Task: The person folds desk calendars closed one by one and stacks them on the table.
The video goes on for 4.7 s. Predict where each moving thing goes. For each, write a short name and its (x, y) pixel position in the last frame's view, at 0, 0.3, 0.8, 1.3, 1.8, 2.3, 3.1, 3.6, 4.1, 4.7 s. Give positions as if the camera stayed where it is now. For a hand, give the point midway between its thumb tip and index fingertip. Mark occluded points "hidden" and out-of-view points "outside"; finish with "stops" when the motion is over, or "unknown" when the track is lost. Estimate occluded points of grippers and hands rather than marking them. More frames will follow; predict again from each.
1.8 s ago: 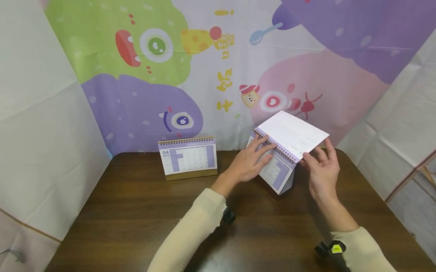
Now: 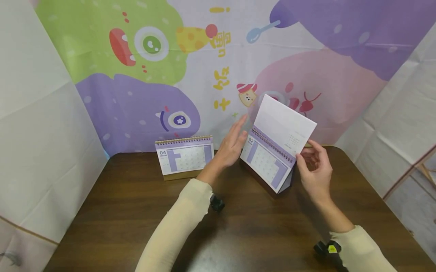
brown 2027 desk calendar: (274, 148) (272, 148) (267, 159) (265, 158) (262, 156) (261, 157) (264, 160) (267, 161) stops
left hand: (243, 123) (243, 121) (234, 119) (230, 123) (223, 128) (223, 133) (233, 141) (237, 145) (236, 140) (237, 140)
right hand: (296, 147) (294, 150) (285, 157) (283, 159) (282, 162) (279, 167) (279, 169) (279, 170) (281, 166) (287, 159)

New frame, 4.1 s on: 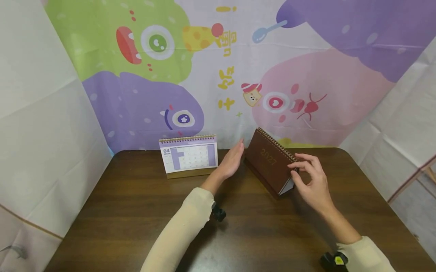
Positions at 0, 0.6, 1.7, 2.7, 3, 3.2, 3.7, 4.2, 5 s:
left hand: (240, 140) (241, 140) (243, 144) (238, 150) (236, 147) (235, 147) (236, 147) (234, 148) (228, 154)
right hand: (285, 167) (291, 160) (290, 160) (294, 153) (298, 153) (300, 153) (297, 156) (297, 154) (293, 154)

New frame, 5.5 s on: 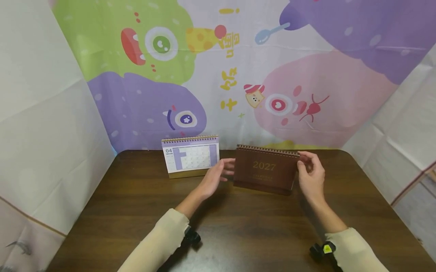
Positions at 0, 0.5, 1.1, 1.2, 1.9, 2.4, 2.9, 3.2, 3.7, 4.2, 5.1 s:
brown 2027 desk calendar: (265, 169) (261, 174) (255, 176) (254, 176) (253, 177) (253, 176) (253, 176) (253, 176) (253, 177) (252, 178) (251, 182)
left hand: (226, 158) (223, 163) (215, 166) (215, 166) (216, 160) (221, 164) stops
right hand: (293, 156) (290, 158) (282, 158) (281, 158) (285, 159) (280, 163) (279, 162) (279, 162) (278, 159) (275, 159) (274, 160)

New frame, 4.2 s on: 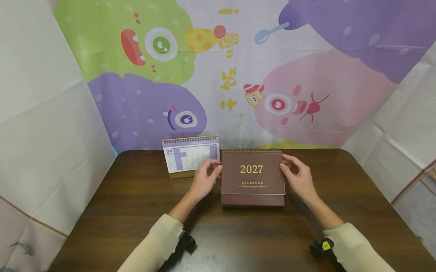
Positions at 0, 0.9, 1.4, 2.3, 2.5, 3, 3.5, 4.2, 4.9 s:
brown 2027 desk calendar: (252, 178) (252, 182) (253, 188) (254, 198) stops
left hand: (220, 164) (219, 165) (219, 168) (221, 177) (221, 177) (220, 175) (226, 171) (239, 182) (242, 190)
right hand: (275, 158) (274, 160) (272, 166) (268, 172) (267, 173) (267, 173) (266, 169) (254, 179) (250, 189)

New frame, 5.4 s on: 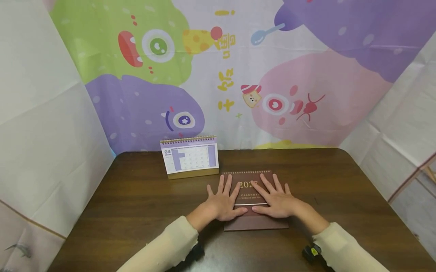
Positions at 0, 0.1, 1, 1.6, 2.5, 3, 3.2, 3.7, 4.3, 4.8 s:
right hand: (247, 191) (247, 191) (246, 191) (247, 192) (269, 173) (266, 178) (264, 179) (261, 179) (258, 186) (255, 188)

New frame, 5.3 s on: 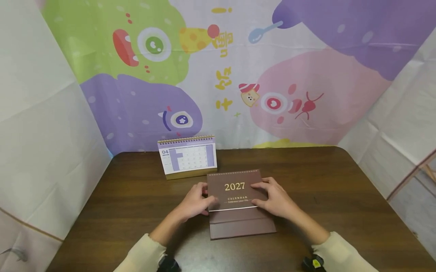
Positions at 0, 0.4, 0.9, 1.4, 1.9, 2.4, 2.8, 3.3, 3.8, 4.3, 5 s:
brown 2027 desk calendar: (238, 203) (231, 205) (218, 207) (207, 208) (194, 209) (178, 210) (166, 213) (151, 215) (140, 218) stops
left hand: (213, 190) (205, 190) (193, 192) (184, 192) (173, 192) (159, 191) (148, 193) (133, 193) (125, 194) stops
right hand: (247, 190) (240, 191) (231, 193) (221, 194) (210, 194) (196, 197) (186, 201) (172, 203) (161, 207) stops

